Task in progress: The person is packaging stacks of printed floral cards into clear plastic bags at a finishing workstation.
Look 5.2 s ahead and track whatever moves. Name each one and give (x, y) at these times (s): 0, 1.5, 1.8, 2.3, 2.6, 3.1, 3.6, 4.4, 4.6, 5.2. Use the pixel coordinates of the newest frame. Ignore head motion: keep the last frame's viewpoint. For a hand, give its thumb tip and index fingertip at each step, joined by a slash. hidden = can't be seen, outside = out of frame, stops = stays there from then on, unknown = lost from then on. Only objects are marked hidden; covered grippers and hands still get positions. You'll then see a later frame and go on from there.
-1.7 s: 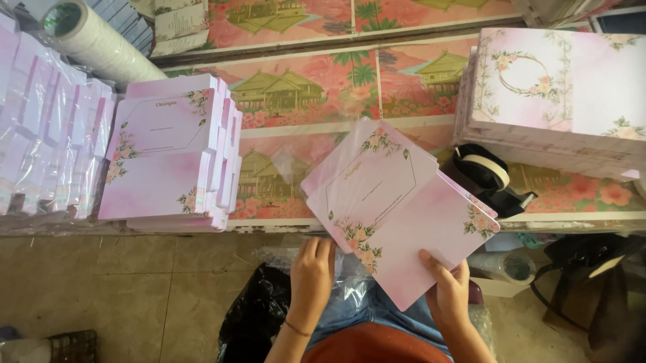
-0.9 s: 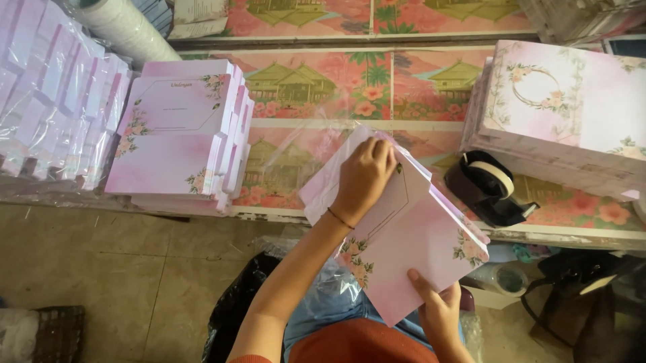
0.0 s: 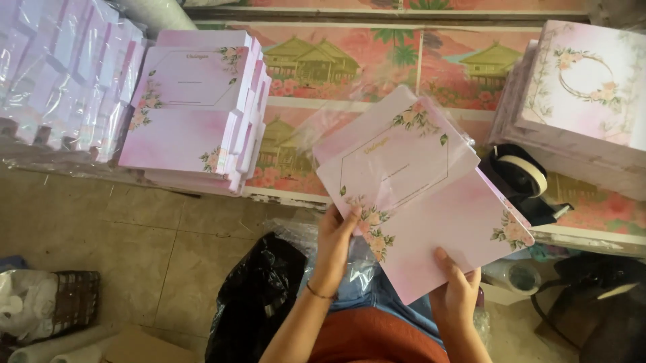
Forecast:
stack of pink floral cards with hexagonal frame: (422, 200) (385, 173) (372, 159) (340, 115) stops
clear plastic bag: (373, 146) (384, 183) (375, 169) (364, 129) (341, 99) stops
stack of pink floral cards with gold wreath: (611, 89) (611, 89) (611, 89) (611, 89) (611, 89) outside (513, 129) (379, 153) (375, 153) (368, 146)
left hand: (361, 208)/(364, 193) (462, 249)/(461, 251) (406, 267)/(402, 243) (366, 201)/(360, 178) (516, 112)/(495, 119) (625, 52)/(589, 58) (414, 124)/(402, 117) (308, 159)/(289, 126) (306, 158)/(280, 123) (294, 147)/(282, 131)
right hand: (440, 251)/(456, 232) (415, 243)/(424, 224) (378, 218)/(387, 204) (386, 208)/(381, 186) (531, 248)/(513, 228) outside/(625, 187) (601, 194)/(592, 169) (422, 171)/(451, 134) (419, 167)/(451, 127) (426, 166)/(435, 137)

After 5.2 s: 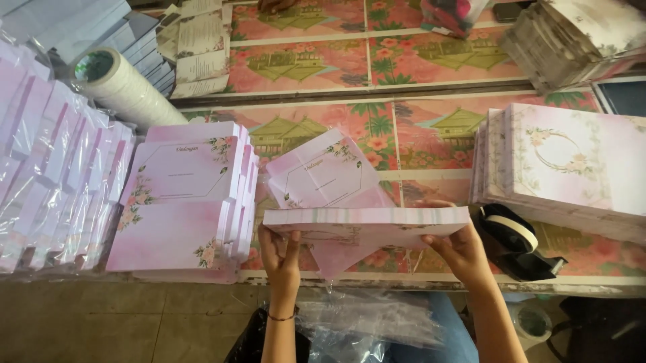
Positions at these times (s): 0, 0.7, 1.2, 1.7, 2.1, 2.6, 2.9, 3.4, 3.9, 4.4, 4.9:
clear plastic bag: (333, 200) (333, 200) (333, 200) (333, 200) (333, 200) (333, 200) (349, 214) (345, 213) (341, 215) (340, 214) (348, 226)
stack of pink floral cards with gold wreath: (365, 222) (366, 213) (369, 233) (364, 225) (387, 232) (447, 295) (493, 310) (483, 322) (418, 328) (426, 286) (412, 271)
left hand: (295, 233)/(280, 217) (301, 238)/(282, 218) (291, 248)/(286, 227) (295, 240)/(291, 218) (316, 226)/(314, 215) (378, 255)/(371, 243) (383, 292)/(367, 260) (348, 241)/(347, 251) (341, 237)/(349, 240) (328, 265)/(326, 256) (357, 305)/(355, 299)
right hand: (424, 236)/(427, 207) (414, 241)/(420, 204) (416, 246)/(422, 236) (417, 244)/(413, 204) (444, 270)/(442, 248) (509, 339)/(495, 316) outside/(555, 350) outside outside/(458, 342) (473, 335)/(463, 309) (443, 321)/(450, 304)

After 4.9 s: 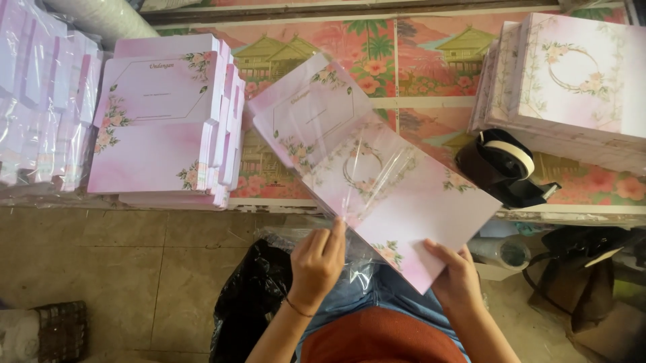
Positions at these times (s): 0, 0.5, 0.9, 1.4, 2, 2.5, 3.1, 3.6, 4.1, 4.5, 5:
clear plastic bag: (335, 141) (340, 153) (337, 155) (334, 155) (334, 154) (355, 142) (356, 140) (354, 141) (356, 144) (352, 142) (353, 138)
stack of pink floral cards with gold wreath: (402, 200) (336, 151) (337, 151) (326, 151) (329, 148) (355, 135) (358, 135) (359, 131) (358, 126) stops
left hand: (343, 226)/(341, 219) (376, 235)/(375, 245) (394, 210)/(399, 203) (396, 248)/(388, 228) (343, 226)/(303, 196) (328, 208)/(305, 165) (333, 219)/(305, 170) (328, 214)/(305, 176) (273, 252)/(291, 249) (384, 217)/(383, 207) (406, 236)/(388, 206)
right hand: (427, 244)/(436, 230) (363, 183)/(371, 194) (385, 200)/(400, 203) (395, 199)/(394, 197) (396, 188)/(398, 148) (398, 207)/(413, 175) (402, 206)/(415, 176) (402, 201)/(415, 177) (432, 264)/(427, 259) (435, 193)/(413, 192) (406, 199)/(401, 198)

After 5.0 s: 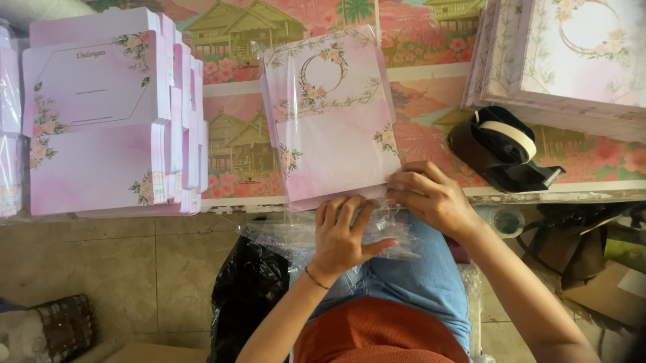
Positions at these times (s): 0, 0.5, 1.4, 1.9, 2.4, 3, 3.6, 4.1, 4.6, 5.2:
left hand: (394, 237)/(373, 203) (377, 198)/(367, 210) (316, 232)/(318, 221) (274, 211)/(284, 201) (301, 207)/(304, 209) (322, 196)/(322, 206) (327, 199)/(323, 206) (324, 206)/(323, 207) (321, 214)/(326, 201) (330, 212)/(327, 204)
right hand: (392, 196)/(387, 194) (384, 190)/(383, 187) (396, 196)/(382, 189) (393, 192)/(382, 190) (392, 192)/(382, 192) (391, 193)/(382, 193) (392, 193)/(382, 192) (389, 199)/(384, 199) (385, 215)/(386, 194) (387, 203)/(384, 189)

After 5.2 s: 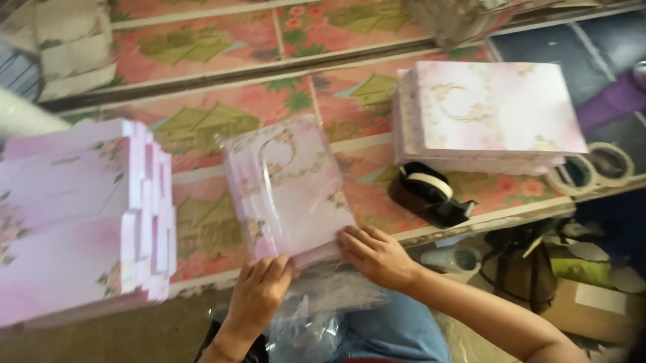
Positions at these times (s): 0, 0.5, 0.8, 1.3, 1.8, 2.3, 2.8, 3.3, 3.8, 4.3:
clear plastic bag: (290, 194) (289, 192) (287, 190) (285, 191) (285, 191) (280, 187) (284, 185) (284, 184) (284, 182) (289, 178)
left hand: (295, 271)/(292, 264) (288, 265)/(289, 259) (284, 253)/(284, 248) (284, 250)/(282, 247) (282, 251)/(314, 239) (282, 249)/(324, 232) (279, 237)/(330, 223) (285, 241)/(328, 224) (287, 241)/(330, 225) (277, 243)/(329, 226)
right hand: (344, 253)/(339, 241) (344, 241)/(345, 248) (343, 241)/(348, 244) (336, 231)/(342, 231) (332, 220)/(338, 225) (329, 219)/(331, 210) (408, 204)/(414, 197) (450, 204)/(454, 206) (470, 203)/(473, 212) (486, 206)/(483, 212)

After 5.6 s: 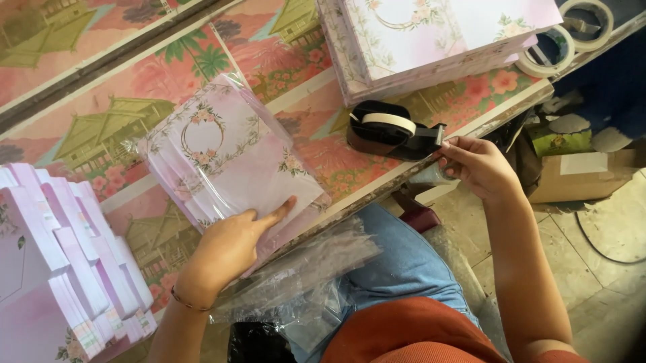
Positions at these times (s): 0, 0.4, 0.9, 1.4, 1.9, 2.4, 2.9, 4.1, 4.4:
clear plastic bag: (234, 161) (234, 160) (235, 159) (234, 158) (225, 165) (218, 167) (224, 167) (236, 170) (234, 169)
piece of clear tape: hidden hidden (451, 140) (447, 141) (421, 175) (295, 201) (299, 197) hidden hidden
left hand: (264, 239)/(292, 206) (250, 235)/(290, 211) (249, 235)/(291, 210) (249, 233)/(290, 209) (236, 234)/(293, 200) (251, 240)/(284, 206) (259, 240)/(288, 205) (257, 235)/(255, 189) (256, 232)/(257, 188)
right hand: (443, 145)/(440, 148) (440, 143)/(436, 147) (469, 132)/(467, 140) (447, 142)/(454, 147) (413, 173)/(430, 168) (296, 198)/(303, 190) (299, 204)/(293, 150) (426, 129)/(436, 125) (429, 126)/(438, 134)

